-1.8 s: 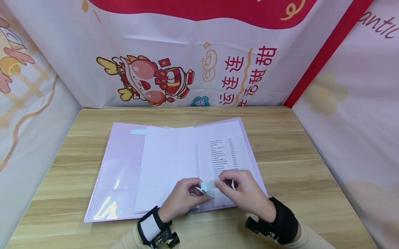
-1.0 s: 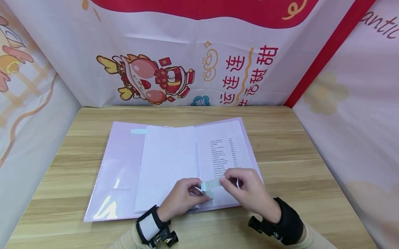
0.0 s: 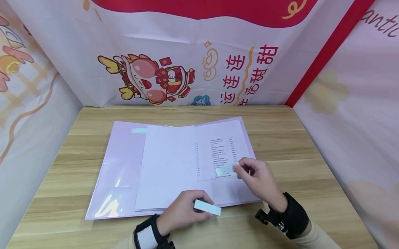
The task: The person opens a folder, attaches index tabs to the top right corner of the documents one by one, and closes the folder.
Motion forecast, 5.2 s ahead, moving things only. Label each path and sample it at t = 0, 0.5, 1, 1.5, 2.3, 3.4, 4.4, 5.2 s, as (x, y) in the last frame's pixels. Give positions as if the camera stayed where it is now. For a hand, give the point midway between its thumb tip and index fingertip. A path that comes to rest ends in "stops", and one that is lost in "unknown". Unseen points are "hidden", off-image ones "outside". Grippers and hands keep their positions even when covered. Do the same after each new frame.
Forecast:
light blue index tab: (225, 170) (223, 172) (221, 172) (222, 173) (242, 146) (243, 126) (242, 132) (242, 132)
pad of light blue index tabs: (208, 207) (208, 225) (207, 229) (208, 230) (204, 231) stops
left hand: (210, 211) (208, 228) (205, 233) (206, 232) (212, 158) (230, 148) (232, 141) (230, 144)
right hand: (232, 170) (228, 171) (227, 172) (227, 171) (246, 146) (245, 127) (243, 132) (243, 132)

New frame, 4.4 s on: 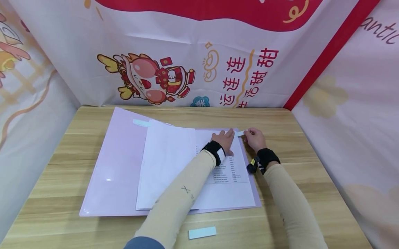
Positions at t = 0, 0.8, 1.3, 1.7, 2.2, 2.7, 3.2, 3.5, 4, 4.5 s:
right hand: (242, 134) (242, 134) (242, 134) (244, 133) (235, 134) stops

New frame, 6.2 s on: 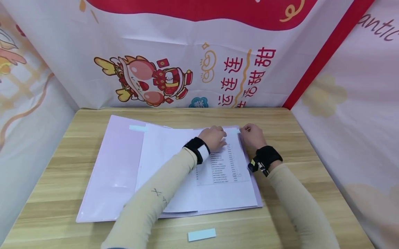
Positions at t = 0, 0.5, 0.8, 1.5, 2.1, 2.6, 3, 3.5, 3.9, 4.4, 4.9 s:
light blue index tab: (236, 129) (244, 113) stops
stack of printed pages: (167, 166) (167, 166) (167, 166) (167, 166) (167, 166) (167, 166) (167, 171) (167, 171) (168, 169) (168, 162) (188, 151)
left hand: (222, 141) (200, 140) (171, 155) (124, 190) (126, 195) stops
right hand: (238, 131) (235, 134) (223, 146) (161, 206) (137, 216) (134, 217) (135, 216) (139, 216) (141, 213) (156, 204) (203, 187)

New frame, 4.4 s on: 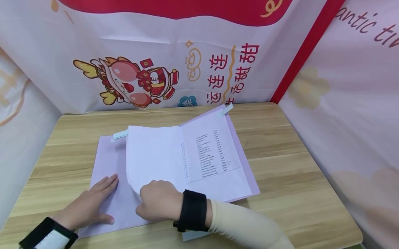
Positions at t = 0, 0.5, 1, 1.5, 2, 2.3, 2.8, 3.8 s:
stack of printed pages: (156, 164) (173, 152) (200, 158) (208, 162) (205, 166) (204, 166) (197, 165) (197, 165)
left hand: (116, 201) (115, 201) (115, 201) (115, 201) (115, 200) (114, 200) (112, 197) (71, 160)
right hand: (145, 208) (192, 187) (230, 187) (248, 191) (245, 197) (243, 198) (244, 196) (196, 161)

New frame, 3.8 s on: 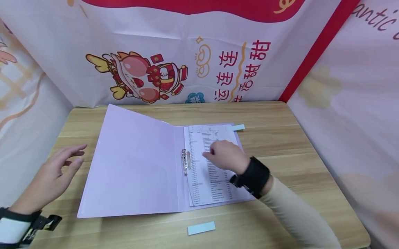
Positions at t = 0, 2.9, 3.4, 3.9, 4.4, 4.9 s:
purple folder: (173, 167) (188, 158) (197, 153) (205, 156) (203, 161) (203, 162)
left hand: (84, 153) (160, 132) (180, 148) (185, 162) (191, 172) (191, 174)

